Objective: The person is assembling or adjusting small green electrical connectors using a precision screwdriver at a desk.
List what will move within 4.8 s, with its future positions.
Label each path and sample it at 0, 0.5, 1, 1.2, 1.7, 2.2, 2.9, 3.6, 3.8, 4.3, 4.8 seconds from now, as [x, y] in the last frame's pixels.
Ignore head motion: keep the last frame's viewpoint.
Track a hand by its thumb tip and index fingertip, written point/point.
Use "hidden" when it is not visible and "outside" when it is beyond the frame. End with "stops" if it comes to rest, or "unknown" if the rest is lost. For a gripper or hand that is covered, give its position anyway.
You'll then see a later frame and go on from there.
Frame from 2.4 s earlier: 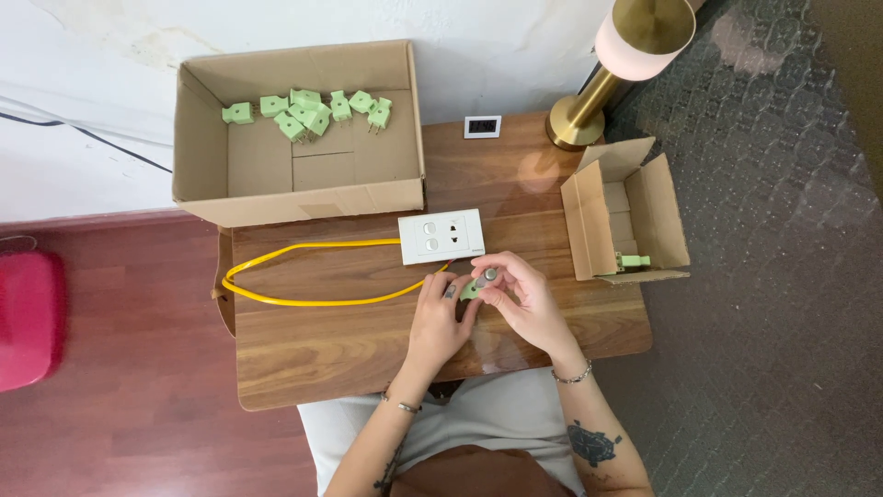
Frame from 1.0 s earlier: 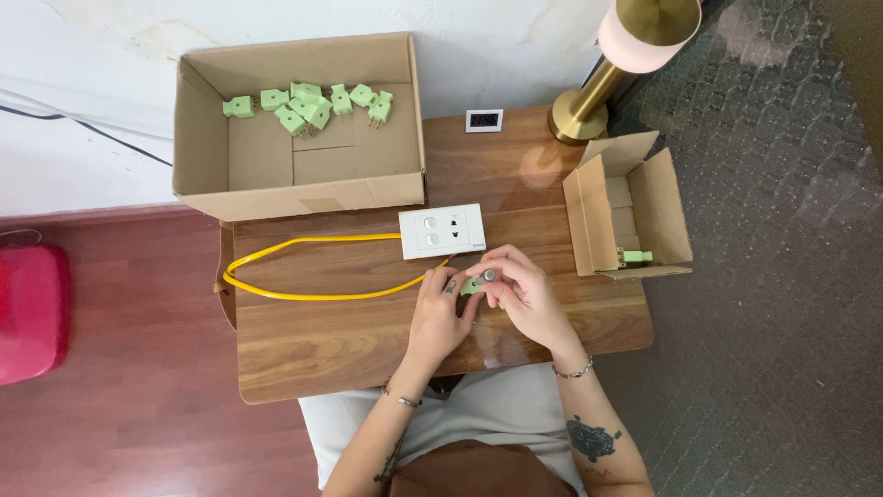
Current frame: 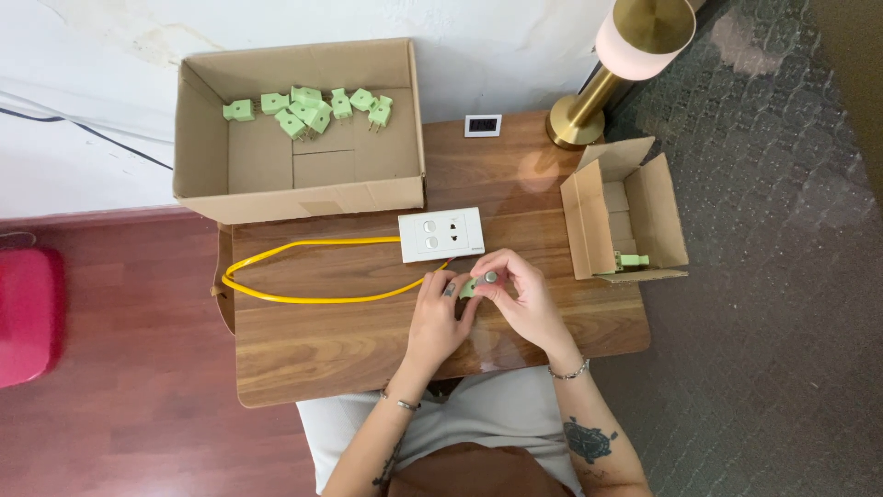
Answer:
clear-handled screwdriver: [487, 277] [487, 273] [525, 244] [528, 235] stops
left hand: [477, 298]/[472, 280] [478, 298]/[473, 279] [477, 298]/[471, 278] [477, 298]/[472, 277] [476, 296]/[471, 275] [473, 311]/[468, 291] [467, 310]/[464, 285] stops
right hand: [472, 287]/[477, 274] [485, 276]/[474, 257] [529, 260]/[534, 262] [530, 261]/[529, 256] [506, 274]/[492, 265] [501, 273]/[491, 269] [480, 308]/[476, 285] [479, 310]/[475, 287] [478, 309]/[475, 286] [489, 296]/[490, 271] [498, 279]/[493, 263]

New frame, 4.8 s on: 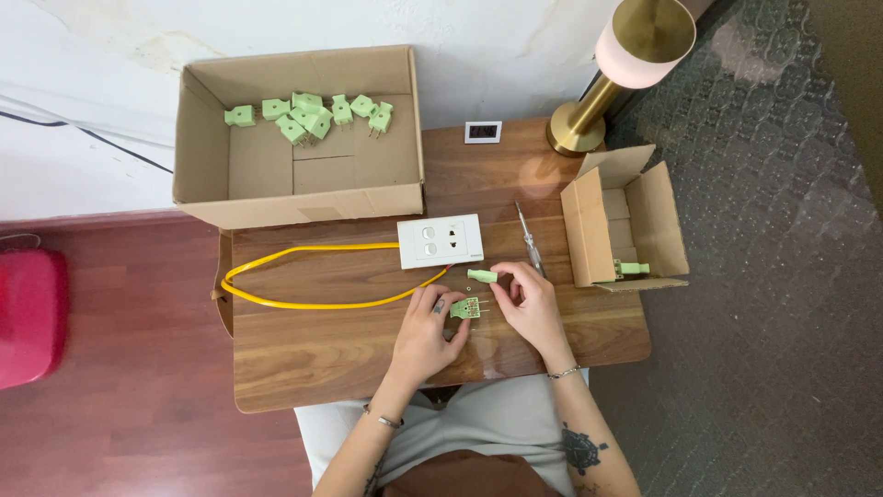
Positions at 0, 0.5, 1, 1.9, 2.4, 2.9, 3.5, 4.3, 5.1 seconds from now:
metal plug prong: [480, 302] [482, 303] [481, 302] [483, 302] [483, 301] [483, 301] [483, 299] [485, 287] [484, 285]
right hand: [496, 287]/[491, 270] [491, 287]/[480, 272] [489, 286]/[479, 278] [493, 284]/[482, 275] [494, 304]/[488, 298] [493, 306]/[487, 303] [492, 302]/[487, 300] [500, 292]/[498, 291] [487, 313]/[486, 312]

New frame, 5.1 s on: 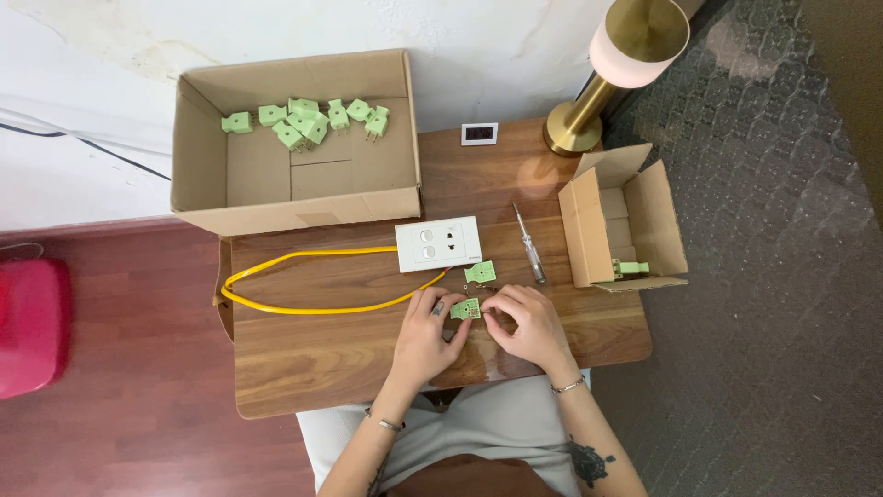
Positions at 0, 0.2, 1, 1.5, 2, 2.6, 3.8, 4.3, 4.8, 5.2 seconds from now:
metal plug prong: [480, 312] [481, 311] [483, 294] [483, 293] [480, 295] stops
left hand: [467, 323]/[464, 302] [467, 321]/[464, 302] [466, 321]/[464, 302] [467, 322]/[464, 303] [467, 322]/[464, 303] [466, 325]/[465, 301] [432, 304]/[433, 303] [445, 316]/[449, 317] [444, 314]/[449, 317] [440, 311]/[447, 320]
right hand: [486, 315]/[485, 313] [485, 315]/[486, 313] [493, 301]/[491, 300] [493, 298]/[490, 296] [488, 303]/[484, 300] [475, 318]/[475, 303] stops

